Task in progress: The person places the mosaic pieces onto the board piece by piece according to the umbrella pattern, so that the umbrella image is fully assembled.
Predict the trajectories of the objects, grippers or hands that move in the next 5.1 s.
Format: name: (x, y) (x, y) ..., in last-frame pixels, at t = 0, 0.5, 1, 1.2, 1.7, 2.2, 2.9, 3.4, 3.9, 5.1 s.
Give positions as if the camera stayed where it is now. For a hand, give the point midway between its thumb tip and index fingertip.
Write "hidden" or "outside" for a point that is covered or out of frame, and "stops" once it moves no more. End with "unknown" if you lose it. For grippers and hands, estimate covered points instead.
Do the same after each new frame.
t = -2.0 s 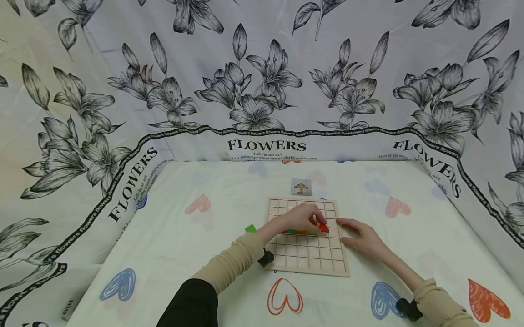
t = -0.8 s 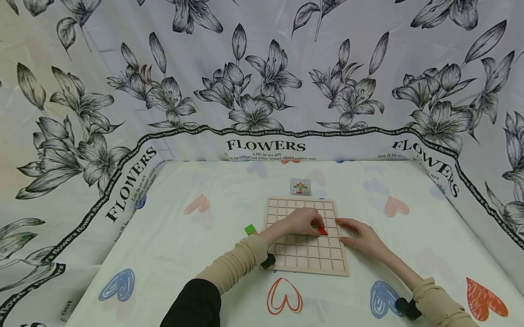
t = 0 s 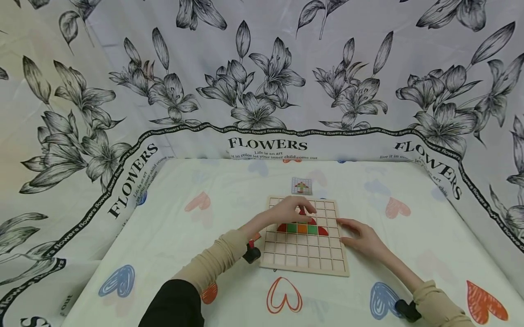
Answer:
green square tile: (251, 229) (251, 229) (250, 228) (251, 228) (252, 226) (259, 219) (283, 220) (299, 232) (303, 238) (303, 238)
left hand: (307, 217) (259, 212) (246, 229) (245, 229) (246, 228) (253, 220) (277, 221) (293, 234) (298, 240) (294, 237)

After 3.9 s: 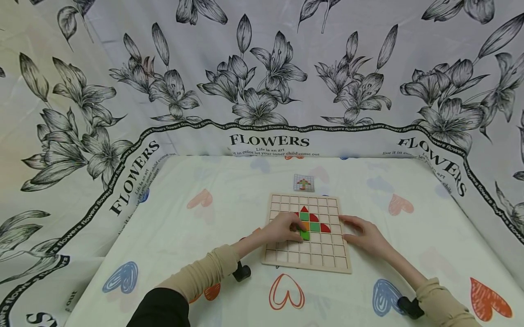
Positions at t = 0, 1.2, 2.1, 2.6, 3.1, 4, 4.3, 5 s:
orange square tile: hidden hidden (258, 233) (258, 234) (256, 230) (294, 231) (304, 242) (305, 247)
left hand: (300, 237) (296, 234) (251, 231) (252, 233) (250, 230) (288, 232) (298, 244) (300, 249)

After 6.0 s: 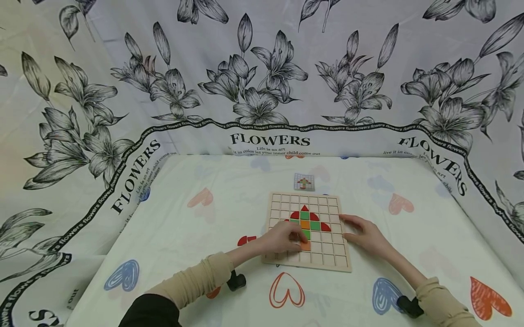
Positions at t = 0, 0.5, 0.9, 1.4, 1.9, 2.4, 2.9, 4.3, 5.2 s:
red quarter-circle tile: (251, 239) (251, 239) (253, 240) (259, 235) (298, 243) (306, 254) stops
red quarter-circle tile: (242, 241) (242, 241) (242, 241) (242, 241) (242, 241) (242, 241) (242, 241) (243, 241) (285, 242)
left hand: (299, 246) (260, 233) (250, 243) (255, 239) (293, 249) (302, 261) (302, 262) (239, 244) (281, 246)

